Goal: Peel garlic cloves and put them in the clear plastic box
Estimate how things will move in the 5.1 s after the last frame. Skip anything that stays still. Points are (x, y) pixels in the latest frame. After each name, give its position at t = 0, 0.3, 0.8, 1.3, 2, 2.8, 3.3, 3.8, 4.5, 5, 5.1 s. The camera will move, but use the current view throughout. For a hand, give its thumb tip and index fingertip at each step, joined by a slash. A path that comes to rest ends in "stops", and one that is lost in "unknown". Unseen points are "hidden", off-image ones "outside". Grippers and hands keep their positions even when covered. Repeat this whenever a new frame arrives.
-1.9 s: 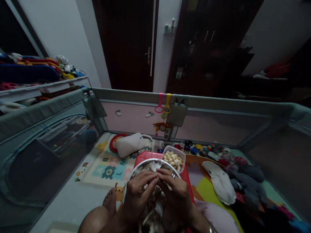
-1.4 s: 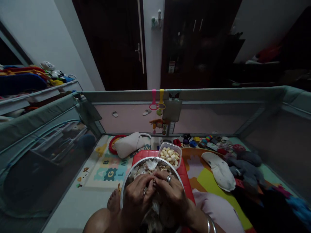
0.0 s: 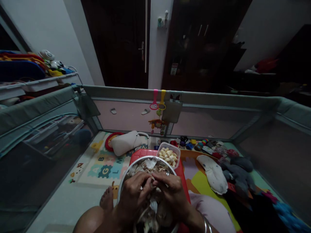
garlic clove: (152, 177) (152, 177) (168, 164) (156, 175) (154, 177) (154, 180) (153, 179) (159, 173) (155, 174) (153, 181) (152, 181)
right hand: (155, 181)/(150, 175) (155, 180)/(151, 175) (169, 164)/(166, 159) (157, 175)/(157, 175) (156, 180)/(155, 178) (155, 182)/(154, 180) (154, 182)/(152, 176) (160, 172)/(158, 169) (155, 179)/(155, 172) (154, 184)/(153, 179) (154, 185)/(152, 179)

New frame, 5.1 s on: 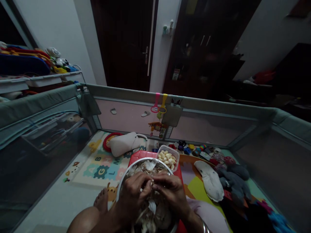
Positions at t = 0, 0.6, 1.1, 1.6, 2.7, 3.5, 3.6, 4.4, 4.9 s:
garlic clove: (153, 182) (158, 173) (155, 177) (154, 181) (155, 178) (156, 183) (156, 183) (154, 180) (158, 177)
left hand: (148, 180)/(153, 183) (150, 181)/(152, 188) (150, 182)/(157, 179) (150, 181)/(155, 182) (151, 183)/(158, 178) (152, 181)/(157, 185) (151, 181)/(156, 185) (149, 178)/(153, 182) (147, 177)/(152, 179)
right hand: (154, 185)/(152, 180) (162, 172)/(159, 166) (156, 180)/(155, 175) (155, 183)/(154, 179) (157, 179)/(156, 175) (156, 183)/(157, 180) (156, 182)/(157, 180) (154, 183)/(154, 175) (159, 181)/(159, 173)

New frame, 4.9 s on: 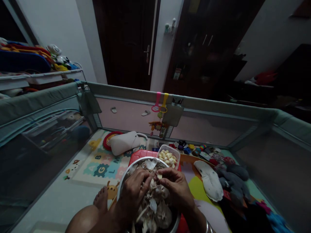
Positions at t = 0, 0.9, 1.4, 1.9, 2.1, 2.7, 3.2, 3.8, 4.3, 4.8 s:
garlic clove: (159, 176) (157, 178) (158, 176) (154, 180) (156, 181) (156, 177) (154, 181) (154, 184) (159, 178) (157, 178)
left hand: (148, 177)/(153, 179) (149, 178)/(153, 182) (149, 178)/(155, 179) (148, 178)/(154, 178) (148, 177)/(152, 179) (150, 180)/(155, 171) (144, 181)/(153, 183) (145, 182)/(151, 186) (150, 177)/(150, 185) (151, 180)/(153, 186)
right hand: (160, 180)/(160, 172) (156, 182)/(156, 173) (159, 179)/(157, 169) (155, 185)/(155, 171) (156, 184)/(155, 171) (157, 178)/(156, 168) (154, 187)/(154, 170) (155, 189)/(157, 184) (158, 179)/(158, 179) (157, 181)/(160, 180)

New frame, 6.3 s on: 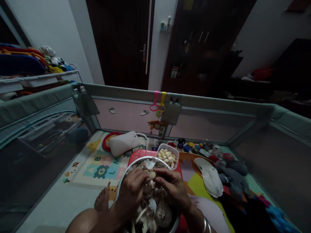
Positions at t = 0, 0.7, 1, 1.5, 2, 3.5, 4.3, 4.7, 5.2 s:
garlic clove: (152, 175) (154, 175) (153, 179) (153, 177) (152, 178) (159, 171) (157, 173) (155, 177) (152, 178)
left hand: (146, 179)/(151, 182) (144, 177)/(150, 176) (144, 179)/(151, 176) (144, 181)/(151, 173) (146, 180)/(149, 176) (145, 180)/(150, 184) (146, 179)/(154, 177) (149, 179)/(155, 177) (148, 174)/(149, 181)
right hand: (155, 178)/(153, 170) (156, 178)/(156, 174) (154, 182)/(154, 176) (154, 182)/(156, 179) (156, 179)/(154, 180) (161, 170)/(161, 168) (159, 171)/(159, 171) (158, 175)/(156, 176) (154, 180)/(153, 177)

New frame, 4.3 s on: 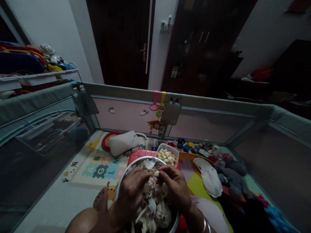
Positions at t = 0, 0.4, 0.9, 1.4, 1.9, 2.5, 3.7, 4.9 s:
garlic clove: (156, 173) (154, 177) (152, 178) (164, 166) (172, 158) (174, 156) hidden hidden
left hand: (145, 180)/(154, 177) (149, 179)/(155, 177) (147, 174)/(149, 181) (144, 172)/(146, 178) (142, 173)/(146, 176) (136, 174)/(142, 167) (146, 187)/(146, 189) (147, 183)/(156, 179)
right hand: (159, 171)/(159, 172) (158, 175)/(155, 176) (154, 181)/(152, 178) (166, 168)/(165, 168) (173, 158)/(171, 158) (176, 158)/(174, 156) (152, 191)/(151, 186) (160, 184)/(155, 176)

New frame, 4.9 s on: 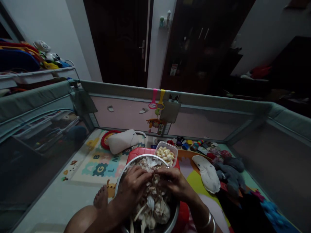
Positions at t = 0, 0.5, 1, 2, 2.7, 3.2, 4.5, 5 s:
left hand: (146, 181)/(155, 177) (143, 180)/(150, 183) (146, 177)/(147, 179) (144, 176)/(148, 178) (148, 178)/(152, 180) stops
right hand: (159, 181)/(154, 174) (159, 181)/(157, 173) (158, 179)/(153, 173) (156, 176)/(156, 176) (154, 179)/(150, 179) (153, 178)/(149, 183) stops

